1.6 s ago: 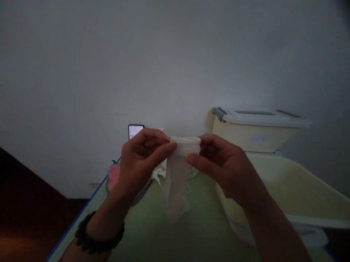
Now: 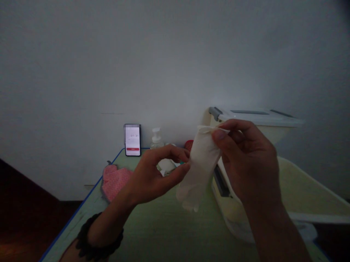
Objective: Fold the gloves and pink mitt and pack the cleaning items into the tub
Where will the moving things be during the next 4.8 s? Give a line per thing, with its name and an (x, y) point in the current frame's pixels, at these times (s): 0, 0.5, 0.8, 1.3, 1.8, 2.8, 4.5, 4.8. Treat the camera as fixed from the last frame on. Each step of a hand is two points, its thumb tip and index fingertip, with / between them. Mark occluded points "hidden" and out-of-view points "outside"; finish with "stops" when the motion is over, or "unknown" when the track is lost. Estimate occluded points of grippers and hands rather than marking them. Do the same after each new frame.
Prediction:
white disposable glove: (199, 167) (200, 168) (199, 166) (202, 165) (200, 157) (191, 177) (184, 169) (172, 161)
left hand: (188, 168)/(188, 166) (193, 172)/(189, 164) (195, 172)/(186, 162) (197, 173)/(193, 166) (195, 166)/(193, 165) (193, 193)/(199, 197) (186, 177)/(186, 187) (168, 152)/(173, 156)
right hand: (214, 133)/(219, 130) (217, 130)/(224, 128) (218, 129)/(224, 128) (217, 130)/(222, 129) (231, 124)/(235, 124) (203, 137)/(207, 134) (206, 142)/(212, 129) (192, 167)/(185, 157)

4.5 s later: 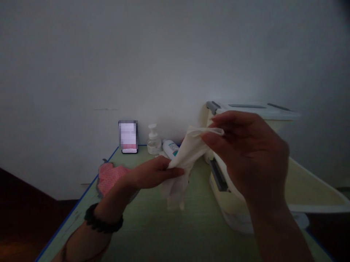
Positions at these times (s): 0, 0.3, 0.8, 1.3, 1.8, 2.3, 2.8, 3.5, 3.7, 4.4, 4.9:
white disposable glove: (182, 164) (169, 157) (156, 149) (165, 162) (170, 174) (176, 161) (179, 159) (176, 160) (179, 161) (164, 158) (169, 159)
left hand: (184, 173)/(184, 182) (165, 147)/(170, 152) (153, 135)/(162, 133) (168, 154)/(170, 150) (166, 161)/(171, 157) (176, 161)/(180, 154) (178, 175)/(179, 167) (180, 168)/(179, 167) (180, 169)/(180, 166) (170, 154)/(177, 145) (171, 155)/(170, 151)
right hand: (205, 135)/(211, 122) (190, 163)/(182, 152) (172, 177)/(164, 179) (173, 157)/(176, 141) (173, 162)/(173, 152) (182, 149)/(181, 143) (180, 148)/(180, 145) (177, 154)/(178, 151) (179, 150)/(179, 147) (174, 169)/(168, 162) (175, 154)/(173, 147)

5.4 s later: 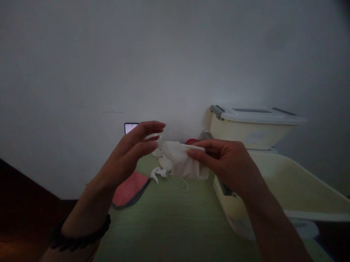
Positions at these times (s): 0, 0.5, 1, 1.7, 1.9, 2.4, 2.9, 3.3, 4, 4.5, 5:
white disposable glove: (183, 160) (182, 161) (187, 157) (265, 154) (287, 161) (230, 201) (193, 195) (192, 194) (188, 196) hidden hidden
open cream plastic tub: (273, 191) (273, 191) (273, 191) (273, 191) (279, 187) (236, 205) (222, 208) (222, 209) (222, 205) (247, 192) (278, 188)
left hand: (162, 147)/(169, 131) (176, 155)/(181, 153) (182, 151)/(186, 154) (234, 166)/(219, 150) (234, 168)/(222, 155) (186, 187)/(177, 166) (180, 196)/(171, 172) (178, 195)/(171, 172) (177, 192)/(170, 173) (203, 176)/(195, 159) (239, 169)/(228, 156)
right hand: (190, 153)/(186, 148) (191, 155)/(186, 142) (190, 153)/(183, 142) (277, 149)/(257, 137) (298, 154)/(271, 145) (229, 192)/(217, 186) (190, 185)/(184, 180) (185, 189)/(182, 187) (197, 201)/(191, 199) (224, 187)/(218, 188) (261, 180)/(256, 182)

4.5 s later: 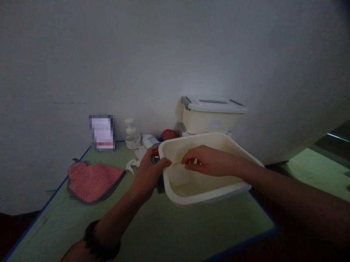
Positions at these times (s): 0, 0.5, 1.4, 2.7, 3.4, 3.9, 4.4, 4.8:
white disposable glove: (141, 153) (141, 153) (144, 158) (150, 174) (151, 189) (150, 199) (149, 189) (147, 188)
open cream plastic tub: (207, 169) (230, 163) (230, 170) stops
left hand: (170, 161)/(165, 148) (201, 152)/(194, 143) (146, 150)/(145, 150) (142, 184)/(141, 171) (146, 178)/(143, 182) (150, 182)/(145, 182) (147, 181)/(141, 167) (143, 177)/(141, 171)
right hand: (187, 167)/(184, 169) (217, 158)/(214, 160) (159, 171)/(153, 174) (159, 172)/(162, 174) (162, 170)/(161, 175) (150, 184)/(149, 182) (160, 171)/(156, 171) (156, 186)/(154, 171)

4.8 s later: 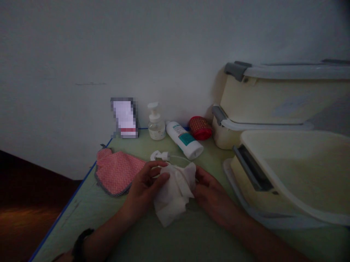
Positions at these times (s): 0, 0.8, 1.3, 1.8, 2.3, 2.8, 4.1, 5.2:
white disposable glove: (174, 191) (179, 185) (173, 202) (180, 204) (184, 210) (186, 214) (186, 217) (186, 218)
left hand: (170, 176)/(166, 168) (171, 182)/(166, 159) (174, 188)/(169, 162) (166, 169)/(169, 157) (168, 173)/(171, 171) (170, 172)/(168, 161) (166, 178)/(165, 174) (171, 179)/(169, 176)
right hand: (187, 191)/(183, 169) (196, 194)/(190, 155) (186, 199)/(178, 174) (184, 202)/(174, 180) (188, 176)/(189, 183) (190, 192)/(197, 187) (182, 189)/(185, 172) (188, 181)/(184, 177)

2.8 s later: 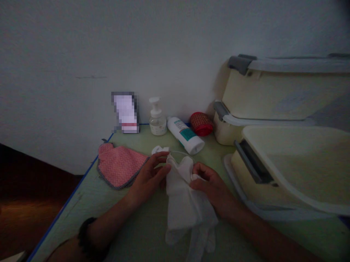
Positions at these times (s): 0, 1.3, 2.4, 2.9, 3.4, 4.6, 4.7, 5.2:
left hand: (171, 166)/(169, 155) (167, 171)/(166, 167) (172, 173)/(171, 170) (172, 172)/(171, 170) (171, 172)/(168, 168) (171, 168)/(172, 167) (170, 168)/(172, 166) (171, 166)/(170, 165)
right hand: (191, 184)/(198, 180) (183, 182)/(186, 166) (189, 174)/(185, 171) (193, 174)/(187, 173) (192, 173)/(191, 171) (195, 170)/(190, 167) (197, 168)/(191, 164) (192, 172)/(190, 164)

